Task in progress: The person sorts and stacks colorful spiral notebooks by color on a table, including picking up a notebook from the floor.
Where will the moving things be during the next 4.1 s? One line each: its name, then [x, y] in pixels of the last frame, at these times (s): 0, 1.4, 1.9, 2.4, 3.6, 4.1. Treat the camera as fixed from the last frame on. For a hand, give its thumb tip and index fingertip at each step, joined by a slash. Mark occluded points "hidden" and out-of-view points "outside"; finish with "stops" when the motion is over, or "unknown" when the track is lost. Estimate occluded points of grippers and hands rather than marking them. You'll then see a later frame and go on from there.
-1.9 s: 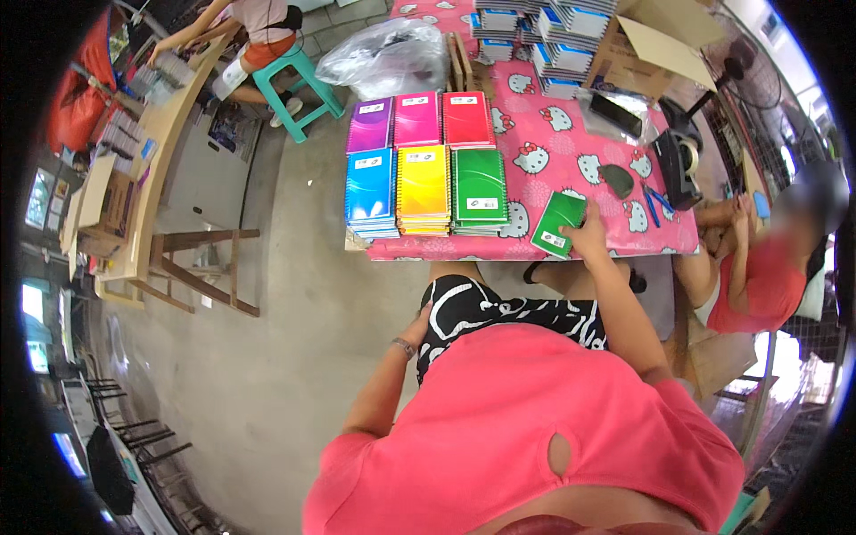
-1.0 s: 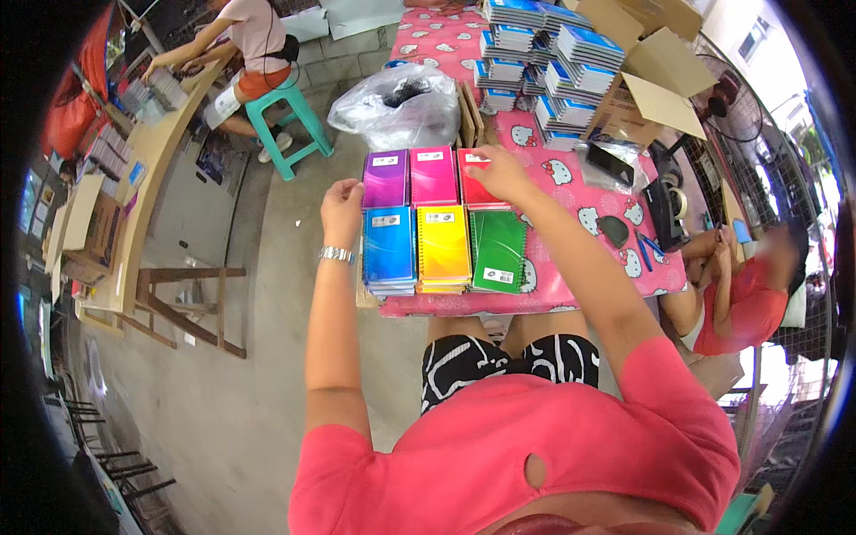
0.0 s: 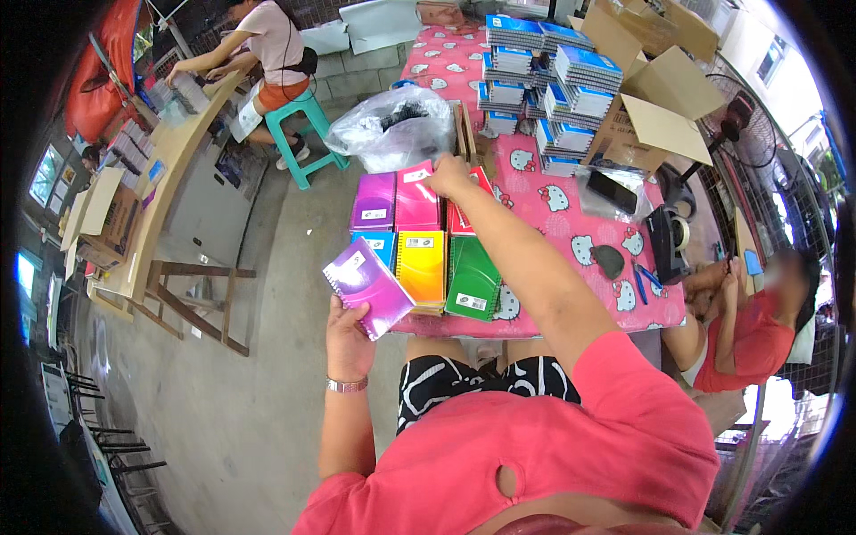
green spiral notebook: [473, 278] [473, 278] [473, 278] [478, 281] [441, 365] hidden
purple spiral notebook: [368, 288] [415, 290] [413, 286] hidden hidden hidden
pink spiral notebook: [417, 194] [440, 332] [440, 329] [461, 386] hidden hidden
red spiral notebook: [463, 214] [474, 190] [479, 184] [430, 344] [413, 322] [443, 339]
green spiral notebook: hidden hidden hidden hidden [476, 298] [413, 361]
left hand: [367, 306]/[356, 278] [421, 326]/[420, 306] [413, 320]/[423, 303] [425, 350]/[427, 335] [415, 343]/[430, 335] [381, 361]/[408, 348]
right hand: [429, 184]/[443, 168] [484, 190]/[500, 178] [482, 184]/[495, 162] [491, 260]/[506, 241] [498, 295]/[475, 273] [440, 245]/[455, 225]

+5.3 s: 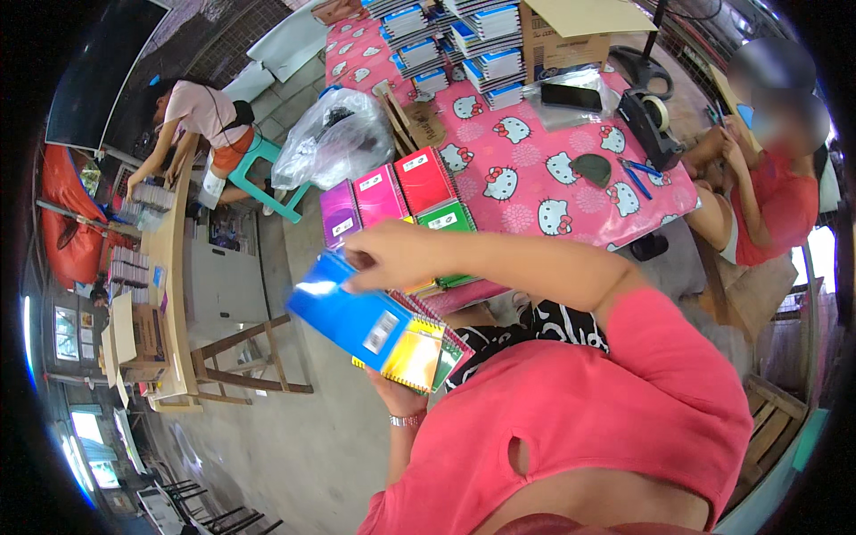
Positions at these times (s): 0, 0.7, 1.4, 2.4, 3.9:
bundle of mixed-color notebooks: hidden [445, 234] [437, 240] [452, 108] [452, 103]
left hand: [365, 366]/[385, 330] [458, 258]/[410, 219] [464, 261]/[404, 232] [320, 170]/[326, 167] [318, 343]/[316, 329]
right hand: [361, 291]/[362, 268] [466, 257]/[465, 169] [457, 273]/[456, 205] [455, 115]/[458, 130] [474, 106]/[478, 111]

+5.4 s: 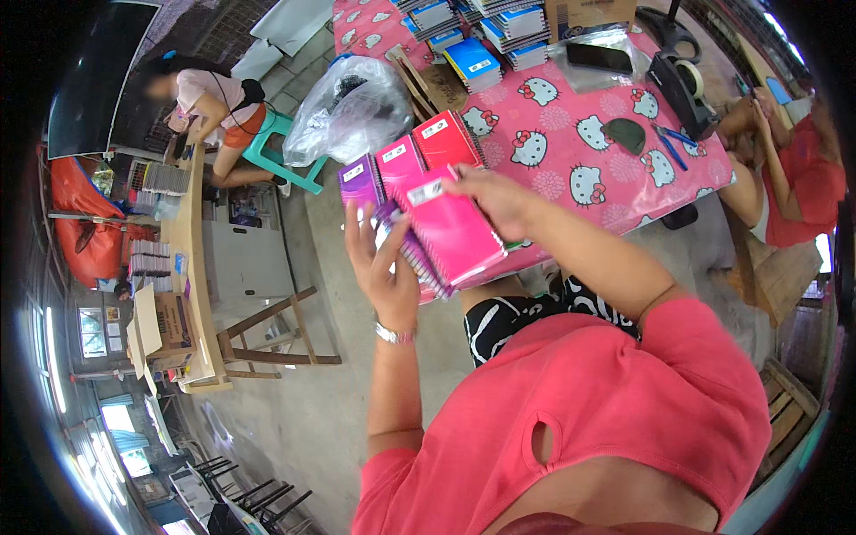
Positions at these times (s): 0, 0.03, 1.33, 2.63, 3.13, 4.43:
purple spiral notebook: [408, 249] [414, 266] hidden hidden hidden hidden
pink spiral notebook: [452, 225] [450, 234] [488, 304] hidden hidden hidden
red spiral notebook: [445, 142] [445, 142] [431, 305] [450, 313] [473, 328] hidden
green spiral notebook: hidden hidden [487, 212] [455, 368] [464, 368] hidden
yellow spiral notebook: [428, 226] [428, 226] [428, 226] [411, 341] [434, 356] hidden
blue spiral notebook: [382, 247] [382, 247] [382, 247] [382, 254] [397, 301] hidden
left hand: [405, 235]/[394, 212] [402, 247]/[391, 224] [417, 320]/[428, 301] [384, 361]/[412, 327] [391, 348]/[413, 320] [485, 229]/[409, 198]
right hand: [443, 181]/[431, 176] [441, 188]/[432, 181] [494, 204]/[502, 173] [381, 261]/[372, 217] [414, 291]/[399, 231] [480, 241]/[476, 169]

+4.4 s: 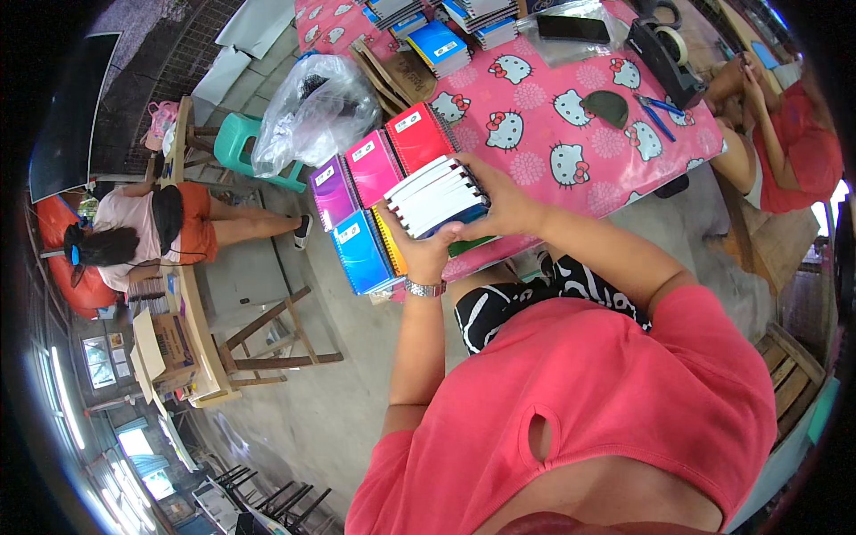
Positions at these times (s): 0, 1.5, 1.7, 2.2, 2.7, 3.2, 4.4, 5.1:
bundle of mixed-color notebooks: [436, 198] [431, 189] [409, 168] [421, 34] [427, 30] stops
purple spiral notebook: [333, 191] [333, 191] [333, 191] [333, 191] [333, 191] [333, 191] [424, 236] hidden
pink spiral notebook: [373, 167] [373, 167] [373, 167] [373, 167] [373, 167] [373, 167] [406, 267] hidden
red spiral notebook: [419, 136] [419, 136] [419, 136] [419, 136] [419, 136] [419, 136] [418, 138] [434, 298]
left hand: [461, 226]/[382, 199] [447, 203]/[395, 173] [388, 150]/[396, 146] [296, 281]/[306, 255] [314, 341]/[323, 322] [301, 280]/[306, 271] [394, 278]/[385, 254] [418, 301]/[419, 280]
right hand: [457, 239]/[447, 162] [470, 208]/[448, 154] [428, 168]/[428, 153] [429, 27]/[434, 41] [429, 27]/[442, 44] [395, 56]/[404, 56] [425, 132]/[441, 111] [463, 197]/[481, 171]

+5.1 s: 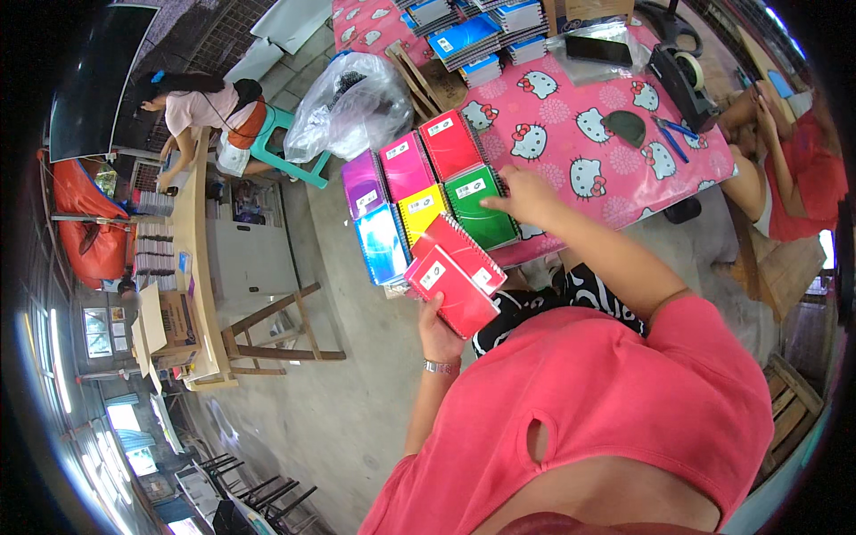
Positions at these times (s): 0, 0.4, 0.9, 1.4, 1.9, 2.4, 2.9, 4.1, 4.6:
red spiral notebook: [451, 290] [441, 308] [447, 294] [438, 310] [438, 306] hidden hidden hidden hidden
green spiral notebook: [480, 207] [442, 229] [427, 325] [388, 328] [377, 327] hidden hidden hidden hidden
yellow spiral notebook: [423, 210] [425, 218] [426, 225] [430, 354] [425, 347] hidden hidden hidden hidden
blue spiral notebook: [383, 243] [383, 243] [383, 243] [388, 248] [357, 279] hidden hidden hidden hidden
bundle of mixed-color notebooks: hidden hidden hidden hidden hidden [444, 191] [481, 177] [479, 155] [432, 211]
left hand: [434, 294]/[436, 274] [429, 310]/[434, 291] [419, 329]/[429, 314] [393, 360]/[410, 330] [383, 347]/[401, 320] [450, 212]/[418, 191] [500, 203]/[443, 168] [503, 190]/[441, 168] [467, 257]/[389, 243]
right hand: [487, 198]/[505, 176] [446, 225]/[443, 173] [428, 204]/[430, 175] [372, 267]/[349, 258] [355, 277]/[346, 249] [468, 220]/[462, 130] [490, 206]/[483, 165] [490, 181]/[487, 162] [466, 235]/[457, 192]

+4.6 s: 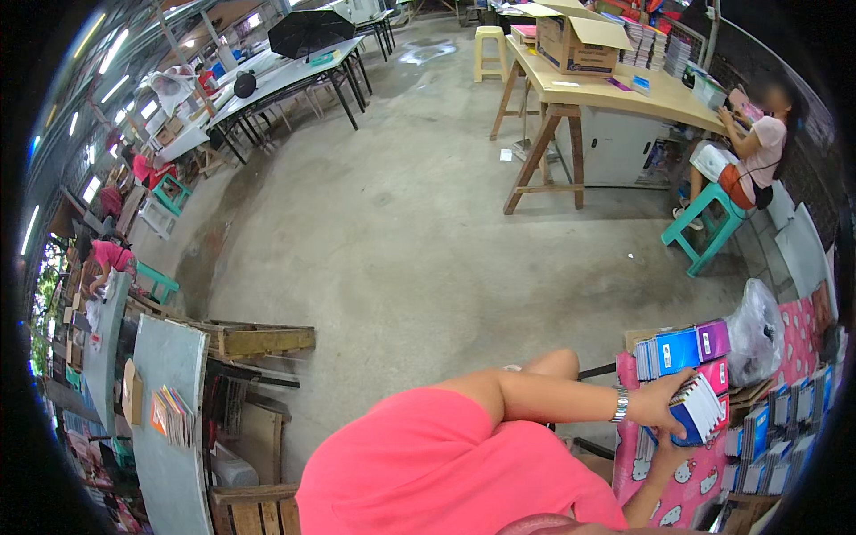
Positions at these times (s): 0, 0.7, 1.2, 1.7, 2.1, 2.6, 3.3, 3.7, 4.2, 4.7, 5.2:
bundle of mixed-color notebooks: [697, 409] [638, 375] [558, 303] [571, 357] [593, 431] [562, 462] [665, 434] [738, 411] [777, 429] stops
left hand: [674, 437]/[695, 374] [627, 403]/[645, 328] [557, 301]/[579, 281] [566, 314]/[596, 333] [574, 370]/[601, 396] [573, 388]/[596, 416] [654, 370]/[661, 389] [748, 378]/[737, 384] [774, 276]/[769, 282] [633, 262]/[636, 270] [707, 322]/[704, 314]
right hand: [664, 423]/[689, 420] [611, 393]/[647, 379] [568, 341]/[623, 296] [555, 344]/[610, 286] [650, 396]/[598, 350] [642, 439]/[601, 369] [713, 457]/[713, 417] [707, 429]/[705, 432] [769, 439]/[763, 438] [763, 440]/[750, 443] [722, 389]/[724, 395]

